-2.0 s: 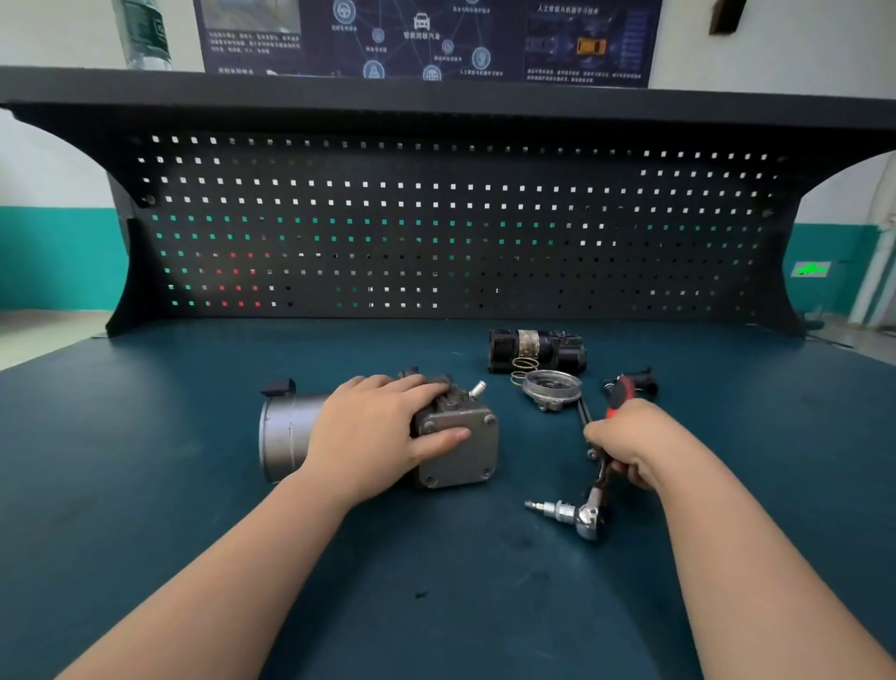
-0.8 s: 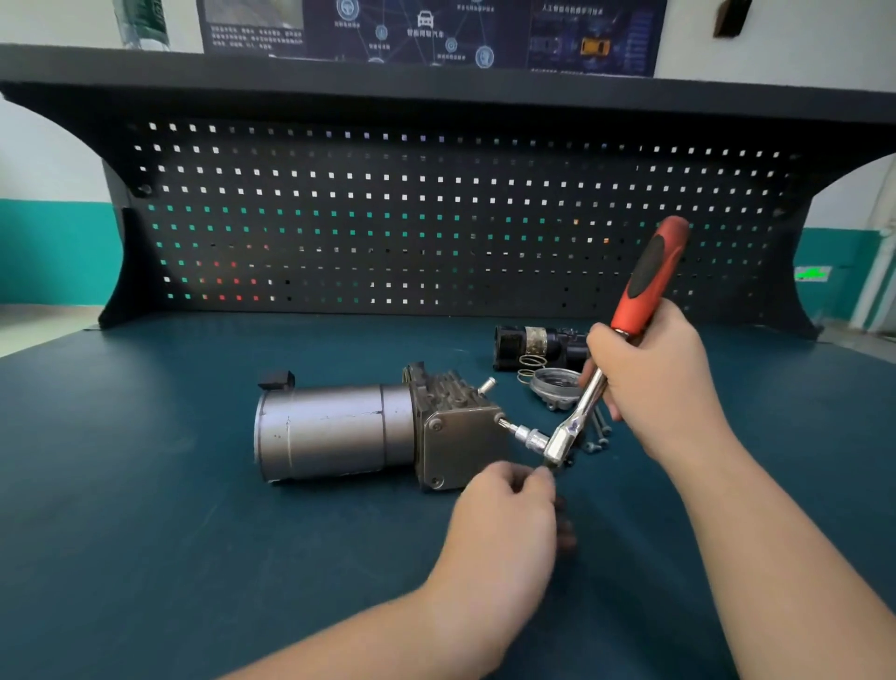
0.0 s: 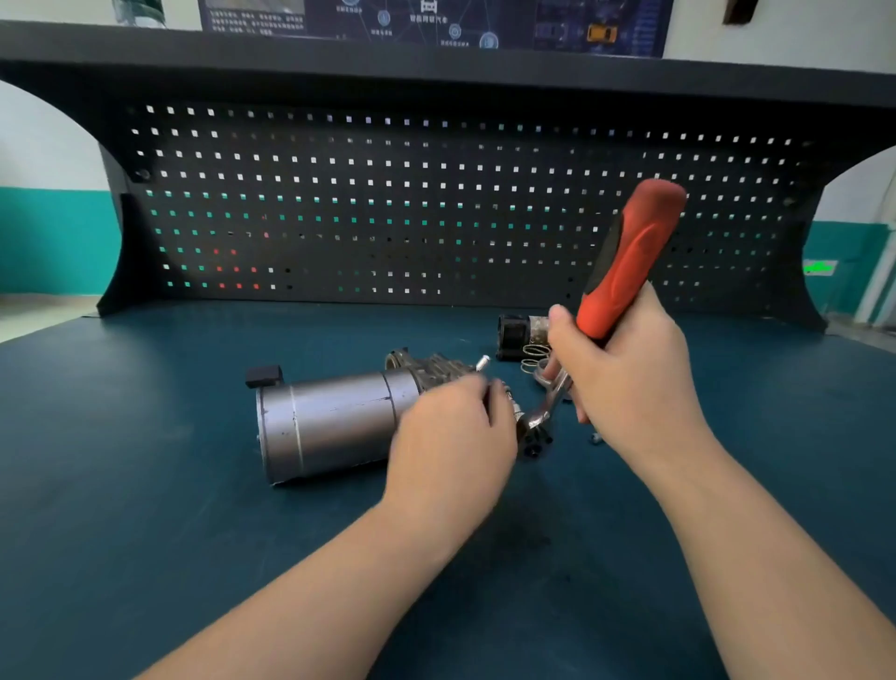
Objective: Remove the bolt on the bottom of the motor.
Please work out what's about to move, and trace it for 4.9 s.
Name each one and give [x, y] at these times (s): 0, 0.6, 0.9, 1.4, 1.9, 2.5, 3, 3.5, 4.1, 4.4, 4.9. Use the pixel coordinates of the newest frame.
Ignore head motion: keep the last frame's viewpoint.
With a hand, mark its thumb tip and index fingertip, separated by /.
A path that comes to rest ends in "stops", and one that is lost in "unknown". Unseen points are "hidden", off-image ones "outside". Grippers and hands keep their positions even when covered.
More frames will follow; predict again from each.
red-handled ratchet wrench: [594, 325] [601, 314] [574, 309] [546, 296] [641, 356] [600, 309] [608, 402] [614, 377] [615, 374] [605, 314] [620, 358]
left hand: [494, 379]/[487, 416] [500, 418]/[494, 370] [493, 424]/[493, 366] [486, 410]/[491, 365] [500, 377]/[510, 413] [555, 392]/[574, 412] [550, 394]/[563, 408] [552, 396]/[558, 409] [552, 401]/[563, 417] [559, 392]/[568, 410] [554, 400]/[559, 412]
right hand: [551, 307]/[580, 309] [563, 296]/[587, 283] [536, 288]/[562, 236] [514, 274]/[537, 223] [644, 322]/[640, 338] [580, 274]/[590, 282] [628, 356]/[602, 376] [627, 336]/[612, 358] [640, 327]/[613, 342] [591, 275]/[598, 285] [615, 320]/[613, 336]

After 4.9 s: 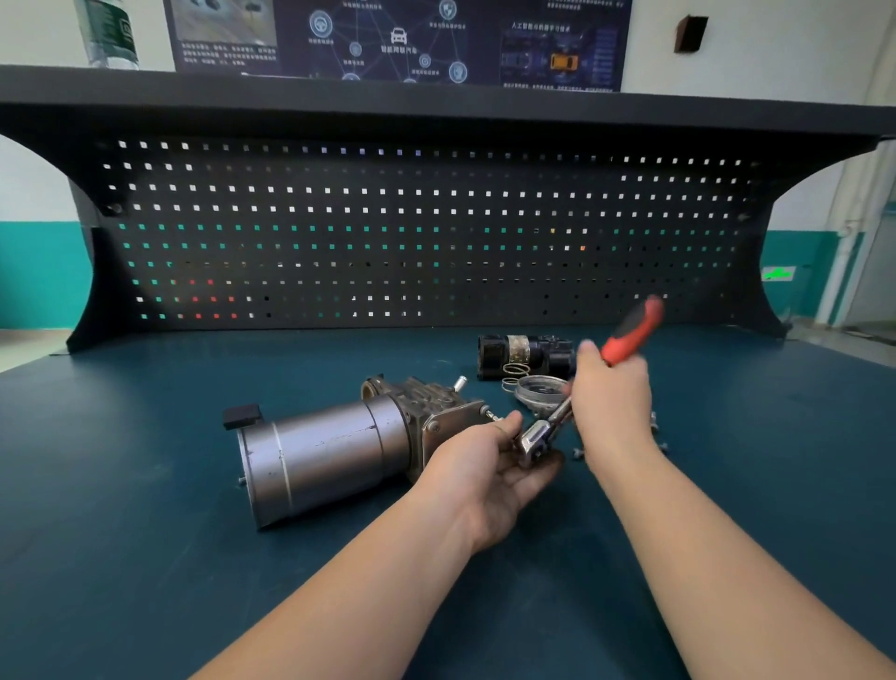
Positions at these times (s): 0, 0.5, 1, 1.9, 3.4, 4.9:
red-handled ratchet wrench: [594, 376] [586, 417] [587, 353] [590, 361] [524, 337] [597, 344]
left hand: [533, 421]/[538, 432] [529, 423]/[535, 431] [529, 414]/[539, 424] [535, 417]/[547, 431] [532, 435]/[544, 435] [507, 454]/[485, 397]
right hand: [587, 340]/[586, 354] [584, 375]/[578, 380] [580, 312]/[576, 337] [579, 333]/[572, 350] [499, 335]/[503, 338] [586, 310]/[577, 343]

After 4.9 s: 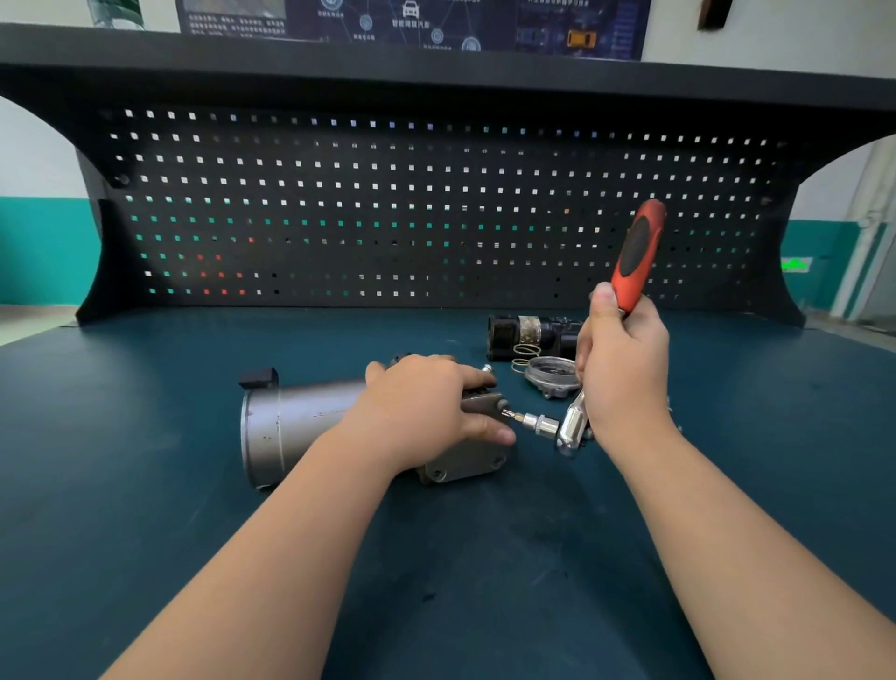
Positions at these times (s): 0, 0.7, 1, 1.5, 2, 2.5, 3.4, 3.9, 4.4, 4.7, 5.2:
red-handled ratchet wrench: [616, 320] [635, 330] [624, 322] [589, 307] [602, 295] [584, 296] [574, 295] [596, 363] [593, 311] [571, 296] [551, 297]
small steel bolt: [503, 404] [504, 394] [502, 393] [490, 392] [489, 391] [487, 389] [488, 386] [495, 390] [488, 389] stops
left hand: [519, 430]/[497, 374] [501, 391]/[504, 380] [488, 406]/[507, 378] [483, 408]/[494, 389] [523, 382]/[540, 413] [557, 388]/[568, 410] [557, 388]/[575, 414] [551, 395]/[569, 413] stops
right hand: [606, 284]/[596, 317] [637, 294]/[621, 321] [613, 285]/[609, 302] [560, 279]/[570, 299] [596, 267]/[579, 297] [574, 265]/[560, 298] [544, 272]/[549, 296] [594, 324]/[583, 347] [577, 276]/[571, 305] [543, 272]/[544, 295] [517, 286]/[523, 296]

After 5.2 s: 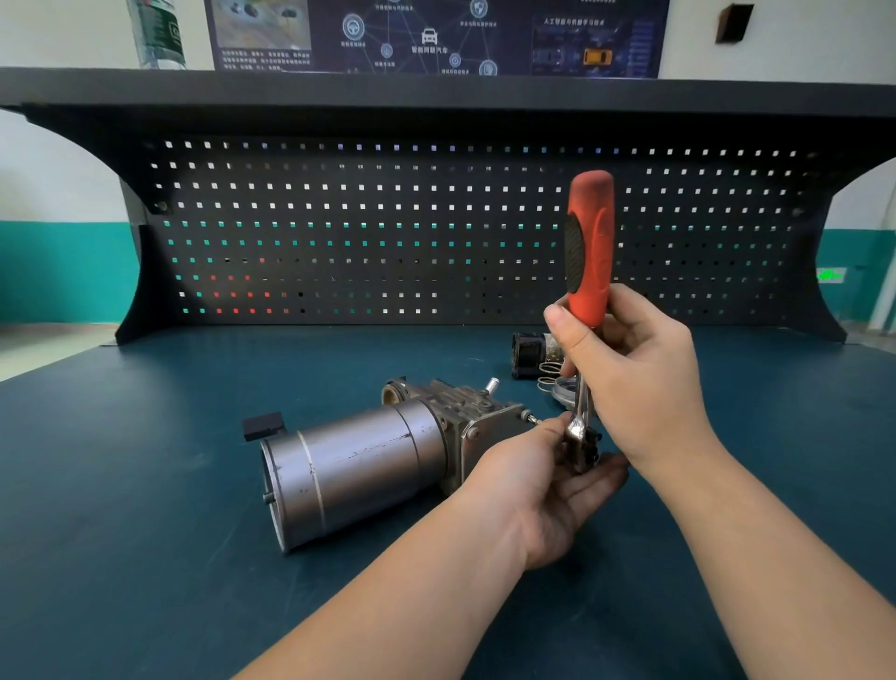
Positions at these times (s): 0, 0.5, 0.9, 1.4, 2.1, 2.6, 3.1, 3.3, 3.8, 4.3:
red-handled ratchet wrench: [585, 320] [584, 320] [601, 317] [629, 393] [615, 318] [602, 319] [628, 328] [609, 319] [612, 319] [625, 323]
right hand: [550, 309]/[556, 318] [549, 309]/[553, 322] [571, 297]/[571, 318] [627, 351]/[614, 372] [590, 292]/[583, 321] [570, 301]/[569, 316] [599, 300]/[599, 321] [581, 300]/[582, 325] [581, 294]/[589, 333] [596, 297]/[600, 327]

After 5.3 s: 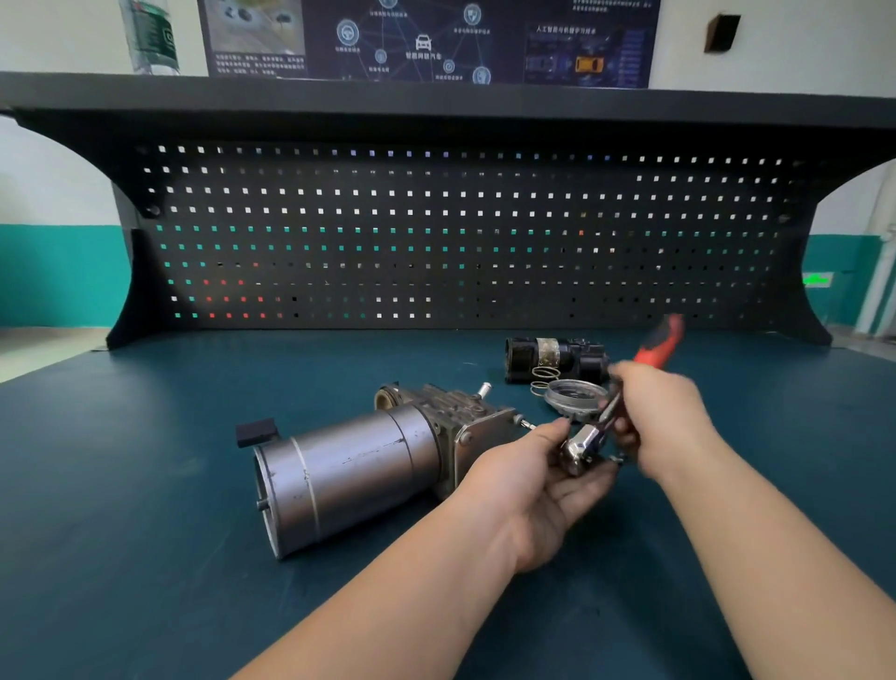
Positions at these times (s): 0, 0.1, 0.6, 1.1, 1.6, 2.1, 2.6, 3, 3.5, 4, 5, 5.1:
red-handled ratchet wrench: [622, 393] [623, 391] [621, 394] [618, 335] [623, 331] [623, 398] [614, 331] [619, 328] [621, 386] [624, 388] [586, 334] [601, 330]
right hand: [612, 363]/[611, 381] [608, 365]/[609, 382] [608, 367]/[605, 385] [591, 312]/[593, 339] [597, 305]/[600, 340] [617, 361]/[609, 388] [592, 307]/[592, 345] [592, 301]/[593, 337] [606, 361]/[603, 382] [610, 365]/[600, 389] [555, 315]/[568, 337] [567, 308]/[577, 336]

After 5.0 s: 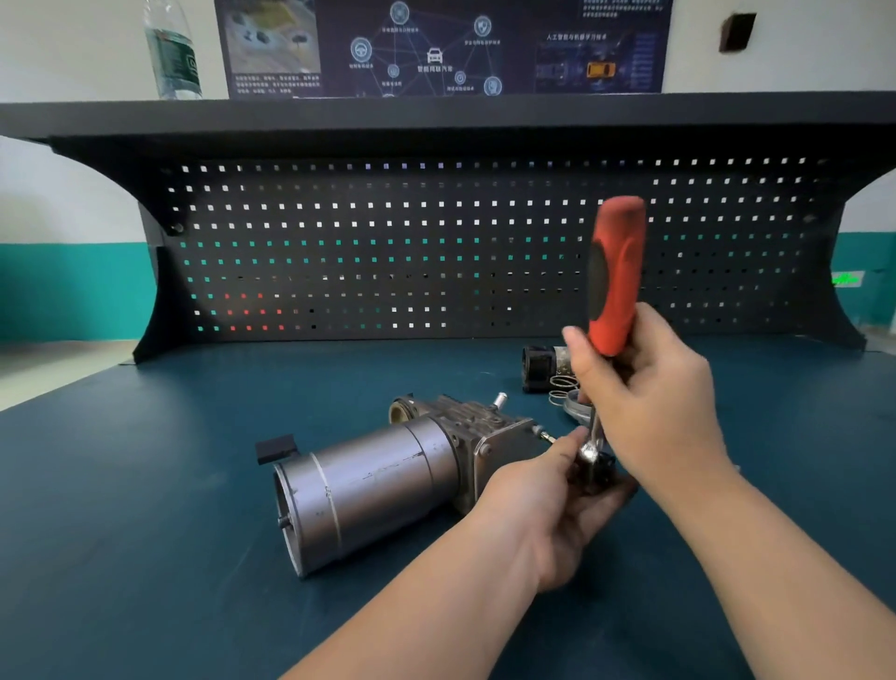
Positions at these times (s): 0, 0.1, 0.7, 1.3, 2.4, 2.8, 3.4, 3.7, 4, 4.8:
red-handled ratchet wrench: [608, 345] [622, 341] [600, 351] [656, 357] [662, 339] [674, 337] [719, 325] [696, 335] [661, 351] [666, 352]
left hand: [601, 433]/[620, 446] [601, 438]/[621, 452] [598, 439]/[620, 446] [607, 435]/[619, 454] [585, 420]/[603, 441] [557, 426]/[572, 433] [548, 427]/[582, 438] [556, 438]/[589, 441] [571, 455]/[600, 454] [603, 470]/[611, 471]
right hand: [575, 326]/[589, 348] [587, 318]/[597, 347] [567, 335]/[576, 349] [633, 310]/[633, 353] [637, 302]/[645, 354] [649, 294]/[653, 349] [700, 274]/[692, 333] [676, 289]/[681, 341] [637, 308]/[649, 363] [641, 306]/[655, 365]

